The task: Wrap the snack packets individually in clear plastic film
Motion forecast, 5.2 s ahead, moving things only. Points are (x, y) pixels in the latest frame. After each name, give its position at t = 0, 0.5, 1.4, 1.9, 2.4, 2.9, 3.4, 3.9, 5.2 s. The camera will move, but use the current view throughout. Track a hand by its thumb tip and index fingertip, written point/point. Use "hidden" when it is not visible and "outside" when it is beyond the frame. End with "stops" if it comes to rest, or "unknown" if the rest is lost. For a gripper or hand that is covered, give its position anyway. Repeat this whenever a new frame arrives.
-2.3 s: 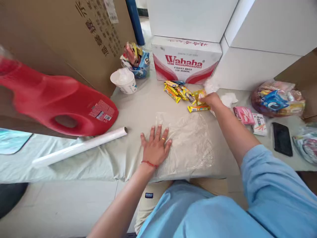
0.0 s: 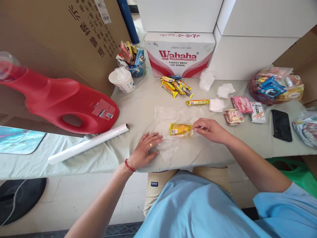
yellow snack packet: (181, 130) (181, 130) (184, 130) (181, 131) (175, 129) (182, 128) (182, 129) (170, 127) (242, 121)
sheet of clear plastic film: (177, 132) (179, 126) (181, 124) (167, 124) (170, 129) (187, 129) (189, 133) hidden hidden
left hand: (156, 150)/(163, 142) (152, 126)/(153, 132) (173, 132)/(180, 127) (175, 133)/(178, 132) (151, 124)/(148, 122) (181, 134)/(183, 132) (183, 146)/(187, 134) (184, 150)/(186, 137) unknown
right hand: (194, 130)/(192, 131) (196, 119)/(196, 121) (180, 113)/(178, 104) (179, 125)/(177, 125) (179, 135)/(170, 135) (183, 147)/(176, 143) (198, 133)/(198, 132) (164, 131)/(172, 127) (252, 119)/(252, 119)

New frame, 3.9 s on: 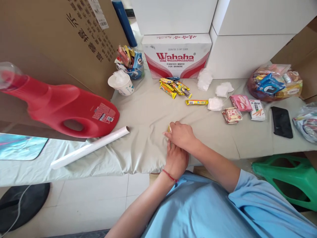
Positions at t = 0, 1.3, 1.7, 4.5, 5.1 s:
yellow snack packet: (170, 128) (242, 119) stops
plastic bag of assorted snacks: (274, 83) (274, 83) (274, 81) hidden (280, 53)
right hand: (164, 132)/(172, 128) (252, 117)/(251, 117) (260, 96)/(266, 94) (234, 120)/(227, 119) (219, 142)/(215, 141)

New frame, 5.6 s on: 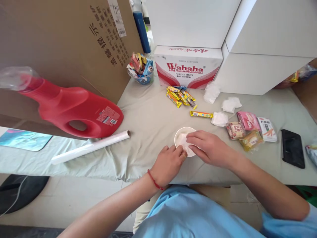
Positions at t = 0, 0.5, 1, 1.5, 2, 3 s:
white paper bowl: (186, 141) (185, 140) (190, 142) (193, 144) (233, 162) outside
crumpled white plastic wad: (184, 140) (180, 143) (240, 107) (226, 93) stops
left hand: (179, 156)/(183, 154) (172, 155)/(182, 145) (183, 154)/(187, 153) (186, 159)/(191, 157) (202, 175)/(208, 166) (167, 161)/(170, 159)
right hand: (193, 147)/(184, 144) (185, 143)/(182, 141) (238, 115)/(244, 108) (228, 93)/(238, 88) (249, 181)/(239, 179) (298, 99)/(297, 98)

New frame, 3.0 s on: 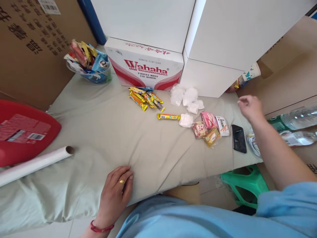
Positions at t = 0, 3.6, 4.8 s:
clear plastic tub: (94, 71) (95, 71) (155, 103)
bunch of assorted snack packets: (89, 59) (89, 59) (152, 99)
left hand: (129, 177)/(134, 174) (100, 86)/(91, 78) (140, 107)/(136, 112)
right hand: (238, 101)/(238, 100) (198, 168)/(197, 167) (197, 163)/(197, 166)

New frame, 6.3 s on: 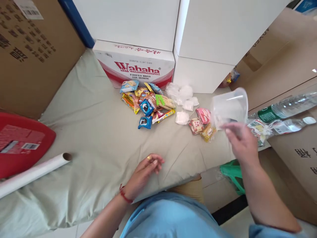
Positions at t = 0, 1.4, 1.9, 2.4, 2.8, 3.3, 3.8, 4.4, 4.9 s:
yellow snack packet: (208, 133) (209, 136) (212, 140) (218, 94) (214, 96) (207, 99) stops
clear plastic tub: (229, 110) (209, 98) stops
pink snack packet: (204, 116) (204, 116) (204, 116) (204, 116) (204, 116) (204, 116) (201, 116) (222, 94) (212, 96)
left hand: (158, 160)/(162, 161) (118, 182)/(120, 182) (117, 184)/(119, 182) (117, 183)/(119, 183) stops
right hand: (225, 130)/(222, 126) (212, 137)/(206, 130) (214, 141)/(216, 140) (216, 94)/(217, 93) unknown

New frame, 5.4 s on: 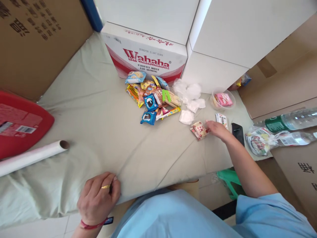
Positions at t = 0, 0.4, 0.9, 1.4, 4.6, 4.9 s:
red and cream snack packet: (200, 130) (198, 131) (209, 113) (217, 99) hidden (219, 101)
right hand: (205, 121)/(205, 126) (198, 130)/(200, 131) unknown

